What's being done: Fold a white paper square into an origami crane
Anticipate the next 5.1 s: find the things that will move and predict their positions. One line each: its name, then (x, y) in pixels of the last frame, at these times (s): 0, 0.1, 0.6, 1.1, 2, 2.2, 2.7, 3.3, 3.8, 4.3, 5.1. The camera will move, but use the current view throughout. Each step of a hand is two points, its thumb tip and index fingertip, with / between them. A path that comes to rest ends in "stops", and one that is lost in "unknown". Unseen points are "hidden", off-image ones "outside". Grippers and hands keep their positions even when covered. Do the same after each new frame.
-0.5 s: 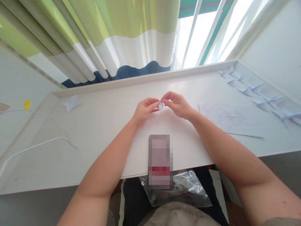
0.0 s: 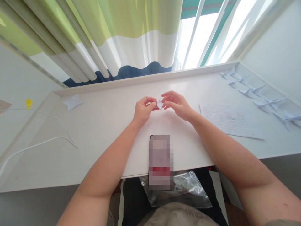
left hand: (159, 102)/(156, 102) (159, 102)/(155, 102) (160, 104)/(158, 103) (160, 104)/(159, 105) (162, 102)/(154, 99) (159, 101)/(153, 98) (160, 103)/(155, 97) (162, 103)/(155, 96) (165, 106)/(158, 98) stops
right hand: (162, 105)/(161, 98) (161, 105)/(160, 97) (161, 102)/(161, 100) (162, 103)/(161, 99) (160, 102)/(162, 100) (160, 102)/(161, 100) (159, 103)/(162, 103) (160, 103)/(161, 98) (162, 102)/(164, 100) (163, 104)/(164, 105) (161, 100)/(163, 104)

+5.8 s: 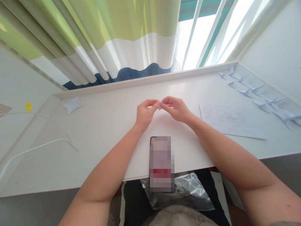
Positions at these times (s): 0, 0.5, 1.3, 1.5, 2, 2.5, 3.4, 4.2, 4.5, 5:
left hand: (162, 101)/(158, 103) (159, 103)/(158, 102) (157, 105)/(159, 101) (157, 105)/(158, 104) (157, 106)/(159, 106) (159, 105)/(159, 106) (156, 105)/(156, 100) (163, 108)/(159, 109) (162, 105)/(157, 107) (163, 104)/(160, 106)

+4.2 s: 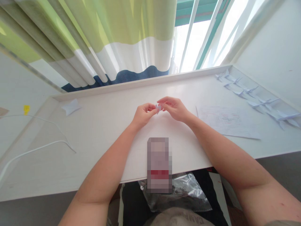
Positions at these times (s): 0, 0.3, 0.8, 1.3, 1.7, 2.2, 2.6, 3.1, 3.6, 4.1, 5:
small white paper crane: (159, 108) (158, 107) (158, 107) (158, 106) (159, 105) (158, 106) (161, 105) (238, 102) outside (274, 126) (274, 126)
left hand: (161, 109)/(157, 111) (160, 107)/(155, 108) (160, 106)/(158, 108) (158, 104)/(158, 107) (158, 107)/(158, 105) (156, 107)/(154, 102) (160, 108)/(157, 101) (222, 105)/(217, 101) (280, 127)/(278, 126) (255, 105)/(254, 98) (74, 117)/(71, 110)
right hand: (159, 105)/(158, 105) (160, 104)/(159, 104) (157, 106)/(158, 107) (160, 108)/(156, 106) (158, 107)/(157, 105) (157, 108)/(158, 104) (163, 110)/(159, 99) (219, 102)/(220, 108) (279, 128)/(288, 132) outside (77, 115)/(77, 107)

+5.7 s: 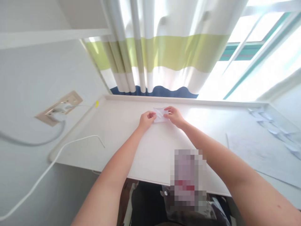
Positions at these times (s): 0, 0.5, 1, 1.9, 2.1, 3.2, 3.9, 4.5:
partly folded white paper: (160, 115) (194, 128) (196, 129) (194, 128) (194, 122) (193, 129) (195, 125) (193, 122)
left hand: (156, 117)/(155, 115) (186, 123)/(187, 124) (195, 128)/(191, 123) (193, 123)/(188, 122) (191, 117)/(185, 118) (196, 128)/(190, 124) (192, 127)/(189, 115) (197, 127)/(192, 123)
right hand: (164, 115)/(163, 111) (199, 128)/(197, 126) (197, 125)/(196, 127) (196, 126)/(194, 126) (199, 121)/(202, 122) (194, 125)/(195, 129) (203, 122)/(198, 127) (198, 123)/(194, 117)

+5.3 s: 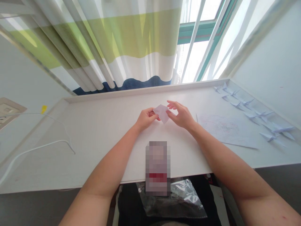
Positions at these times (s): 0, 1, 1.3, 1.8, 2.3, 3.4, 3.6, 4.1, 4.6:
partly folded white paper: (162, 113) (162, 109) (163, 113) (162, 119) (162, 117) (164, 112) (161, 108) (161, 113) (160, 114)
left hand: (160, 117)/(160, 113) (157, 110)/(156, 108) (154, 109)/(154, 112) (164, 118)/(162, 114) (160, 112)/(157, 115) (156, 105)/(157, 106) (161, 109)/(157, 105) (161, 109)/(161, 110) (159, 114)/(162, 111)
right hand: (167, 111)/(165, 105) (168, 108)/(168, 107) (170, 108)/(170, 110) (162, 116)/(164, 121) (165, 114)/(168, 119) (164, 113)/(160, 114) (161, 112)/(164, 115) (157, 120)/(170, 121) (160, 116)/(171, 121)

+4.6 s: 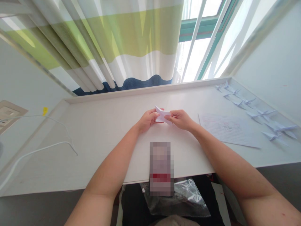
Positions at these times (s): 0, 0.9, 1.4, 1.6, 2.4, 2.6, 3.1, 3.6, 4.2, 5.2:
partly folded white paper: (162, 115) (164, 109) (165, 115) (164, 118) (163, 121) (164, 121) (165, 116) (168, 122) (165, 120) (169, 115)
left hand: (161, 115)/(164, 111) (161, 110)/(163, 112) (157, 115)/(161, 115) (158, 117)/(161, 113) (163, 117)/(160, 117) (162, 116)/(158, 116) (162, 116)/(157, 116) (166, 121)/(161, 120) (162, 116)/(155, 118) (166, 113)/(163, 118)
right hand: (163, 116)/(173, 122) (168, 109)/(172, 108) (170, 108)/(173, 110) (165, 115)/(166, 112) (164, 120)/(166, 121) (166, 118)/(166, 121) (167, 114)/(166, 113) (168, 112)/(167, 112) (167, 116)/(176, 122) (167, 110)/(171, 116)

